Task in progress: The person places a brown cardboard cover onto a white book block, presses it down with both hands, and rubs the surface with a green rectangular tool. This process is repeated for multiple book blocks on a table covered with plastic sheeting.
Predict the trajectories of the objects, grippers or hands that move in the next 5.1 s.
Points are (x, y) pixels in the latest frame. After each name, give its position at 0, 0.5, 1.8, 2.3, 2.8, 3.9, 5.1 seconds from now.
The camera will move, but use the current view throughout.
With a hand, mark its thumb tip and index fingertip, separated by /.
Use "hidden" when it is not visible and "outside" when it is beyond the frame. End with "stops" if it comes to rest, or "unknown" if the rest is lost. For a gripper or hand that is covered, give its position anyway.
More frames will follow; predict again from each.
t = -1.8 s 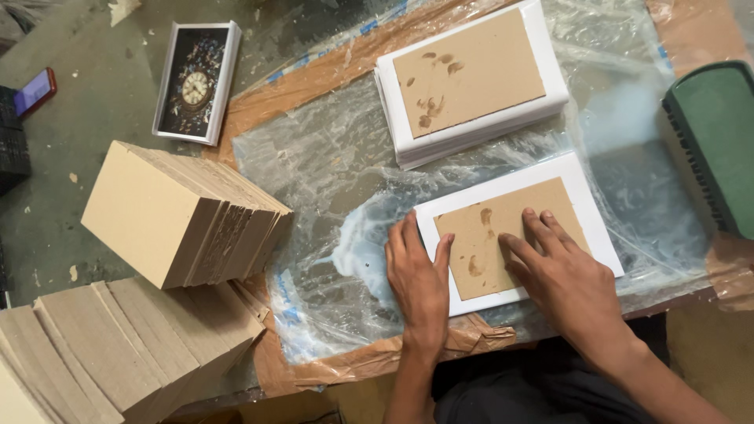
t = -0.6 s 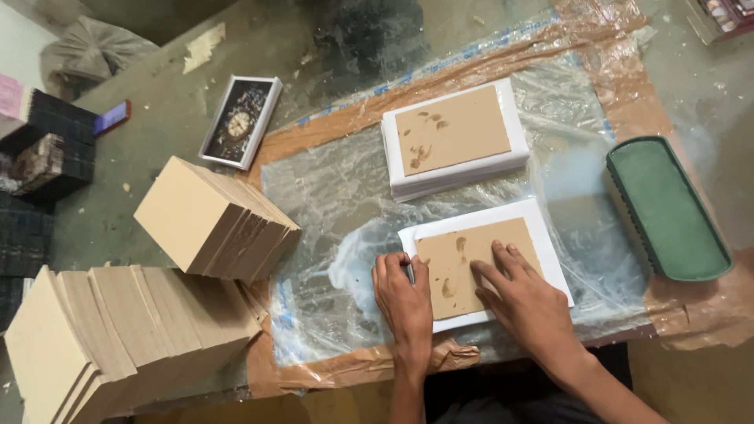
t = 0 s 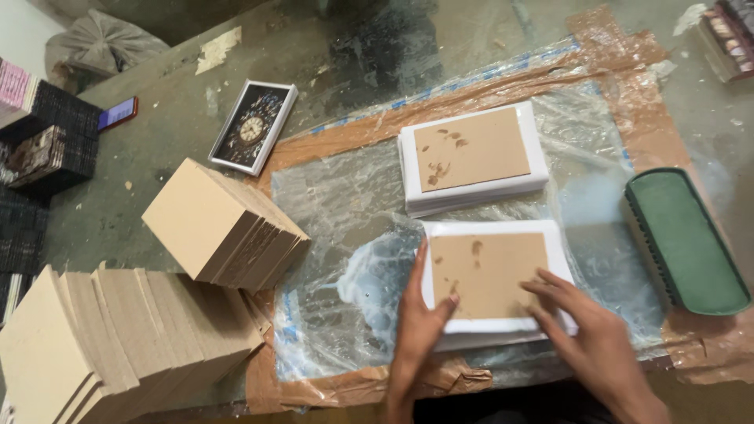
green rectangular brush: (686, 241) (686, 241) (550, 267) hidden hidden (605, 189) (605, 189)
brown cardboard cover: (490, 276) (460, 142) (459, 157) stops
brown cardboard cover: (193, 218) (193, 218) (193, 218) (193, 218) (168, 208) (488, 297) (486, 292)
white paper sheet: (495, 277) (461, 146) (463, 161) stops
left hand: (455, 298)/(423, 240) (426, 160)/(386, 117) (587, 381)/(614, 336) (364, 338)/(321, 304) (213, 189)/(191, 209) (457, 353)/(473, 321) (436, 299)/(417, 268)
right hand: (535, 313)/(529, 282) (614, 334)/(615, 300) (503, 278)/(540, 213) unknown

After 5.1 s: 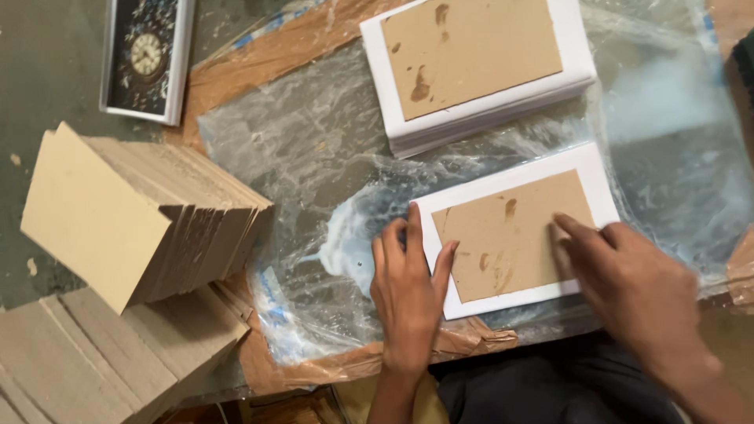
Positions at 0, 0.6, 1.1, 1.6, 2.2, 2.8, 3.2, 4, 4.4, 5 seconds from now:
green rectangular brush: (747, 68) (747, 68) (747, 68) (747, 68) (747, 68) (747, 68) (690, 140) (438, 246) outside outside
brown cardboard cover: (515, 236) (514, 242) (514, 241) (515, 238) (519, 236) (459, 65) (466, 29) stops
white paper sheet: (518, 231) (518, 231) (518, 231) (520, 233) (524, 233) (464, 64) (472, 27) stops
left hand: (454, 255)/(425, 220) (452, 243)/(409, 216) (452, 243)/(417, 223) (445, 240)/(421, 232) (483, 271)/(435, 211) (405, 102)/(320, 52) (455, 295)/(423, 215) (643, 317)/(656, 282) (449, 212)/(410, 172) (354, 76)/(288, 49)
right hand: (566, 261)/(559, 220) (531, 270)/(527, 226) (528, 269)/(525, 227) (530, 264)/(527, 224) (534, 262)/(537, 221) (664, 244)/(684, 202) (682, 157)/(744, 60) (441, 277)/(448, 197) (733, 174)/outside (725, 181)/outside

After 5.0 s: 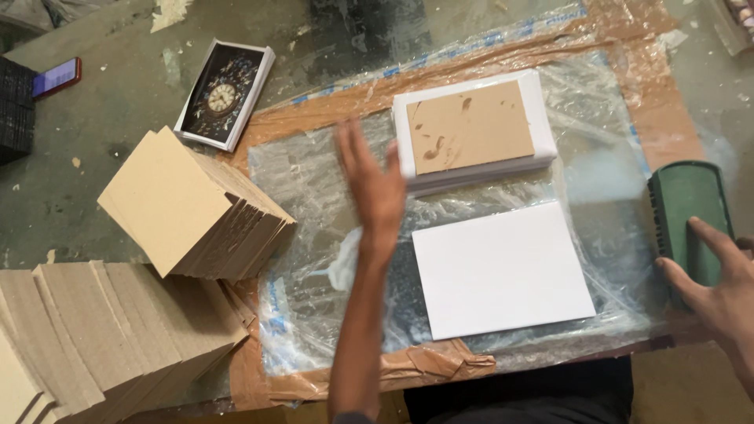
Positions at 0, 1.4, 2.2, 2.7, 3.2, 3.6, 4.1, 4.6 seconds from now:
brown cardboard cover: (164, 201) (300, 135) (501, 265) stops
left hand: (390, 142)/(346, 118) (317, 262)/(306, 247) (464, 328)/(476, 299) (453, 257)/(419, 225) (450, 261)/(427, 254) (449, 260)/(418, 237) (446, 261)/(421, 239) (449, 262)/(426, 247)
right hand: (660, 262)/(695, 224) (567, 293)/(562, 258) (549, 286)/(545, 260) (515, 286)/(511, 254) stops

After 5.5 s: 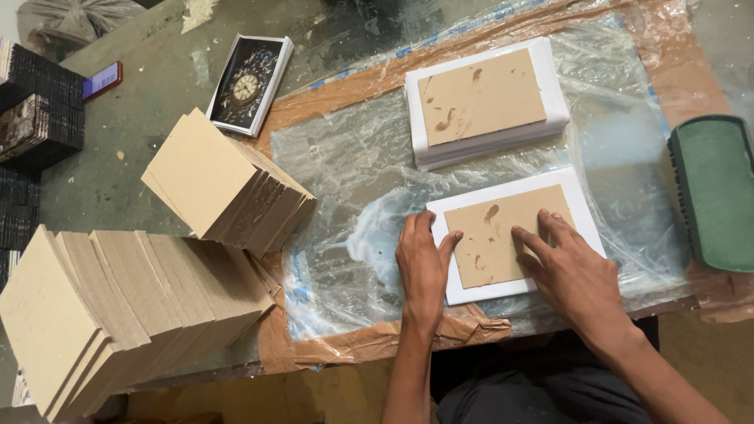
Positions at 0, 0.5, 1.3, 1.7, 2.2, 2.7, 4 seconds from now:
green rectangular brush: (715, 192) (715, 192) (715, 192) (715, 192) (715, 192) (715, 192) (680, 119)
brown cardboard cover: (515, 236) (514, 236) (510, 233) (509, 231) (506, 235) (508, 230) (467, 104)
white paper sheet: (518, 236) (518, 236) (514, 232) (511, 229) (511, 233) (513, 229) (469, 108)
left hand: (459, 233)/(432, 212) (459, 233)/(428, 207) (456, 298)/(462, 275) (453, 282)/(450, 271) (475, 264)/(435, 192) (479, 270)/(435, 225) (459, 291)/(444, 224)
right hand: (523, 257)/(519, 228) (524, 257)/(519, 229) (521, 256)/(516, 228) (521, 252)/(517, 225) (520, 260)/(518, 228) (529, 255)/(525, 228) (642, 137)/(696, 124)

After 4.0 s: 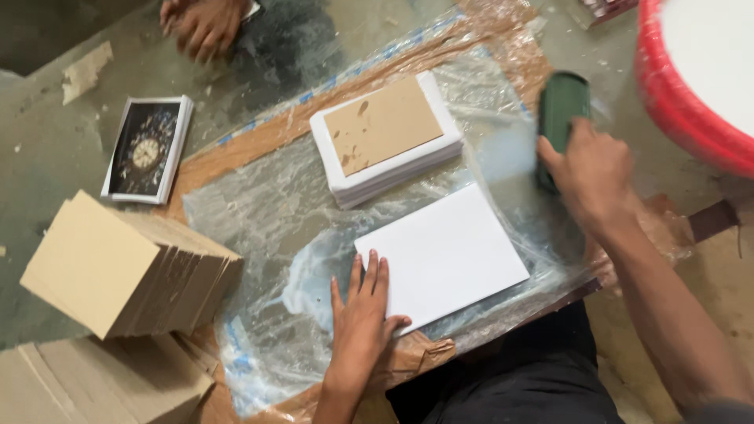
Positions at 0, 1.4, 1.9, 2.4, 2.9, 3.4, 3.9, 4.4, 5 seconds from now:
green rectangular brush: (564, 130) (388, 290) (298, 292) (364, 244) (562, 204) (580, 189) stops
brown cardboard cover: (92, 263) (92, 263) (92, 263) (92, 263) (69, 285) (118, 237) (444, 266) (439, 263) (438, 271)
left hand: (409, 323)/(382, 258) (579, 305)/(558, 269) outside/(471, 387) (312, 411)/(291, 382) (145, 253)/(104, 290) (157, 285)/(148, 281) (420, 333)/(428, 298) (407, 297)/(390, 273) (392, 277)/(356, 260)
right hand: (538, 149)/(577, 133) (385, 318)/(399, 258) (288, 324)/(296, 265) (393, 288)/(367, 244) (563, 229)/(569, 197) (523, 273)/(518, 242) (509, 282)/(502, 256) (485, 269)/(477, 250) (456, 289)/(449, 261)

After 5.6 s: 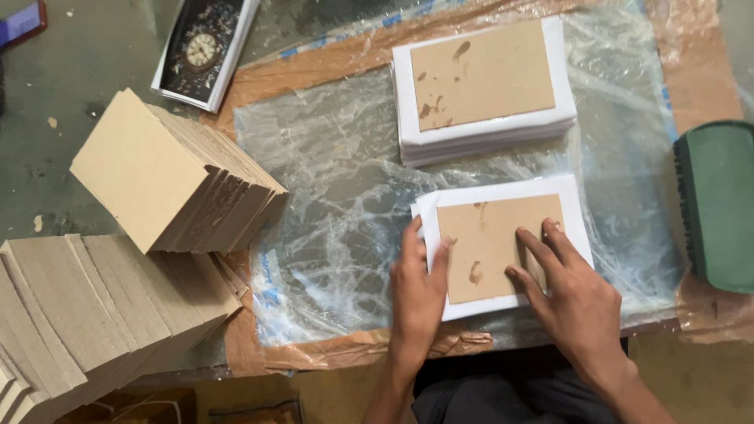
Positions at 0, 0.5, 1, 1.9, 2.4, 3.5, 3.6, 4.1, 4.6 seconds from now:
green rectangular brush: (720, 206) (720, 206) (720, 206) (727, 196) (626, 214) (678, 203) (687, 183) stops
brown cardboard cover: (503, 249) (478, 63) (470, 91) stops
brown cardboard cover: (139, 170) (139, 170) (139, 170) (139, 170) (139, 170) (140, 197) (129, 185) (487, 253) (491, 247)
white paper sheet: (505, 247) (485, 74) (473, 95) stops
left hand: (449, 244)/(435, 227) (436, 119)/(388, 55) (434, 132)/(368, 65) (432, 302)/(416, 217) (431, 295)/(424, 232) (213, 185)/(139, 184) (216, 179)/(169, 181) (443, 290)/(458, 274) (436, 299)/(460, 273)
right hand: (514, 269)/(525, 230) (589, 268)/(598, 233) (669, 233)/(718, 203) (679, 218)/(740, 197) (578, 249)/(610, 194) (618, 237)/(639, 194) (621, 248)/(637, 209) (579, 271)/(570, 245) (547, 288)/(552, 252)

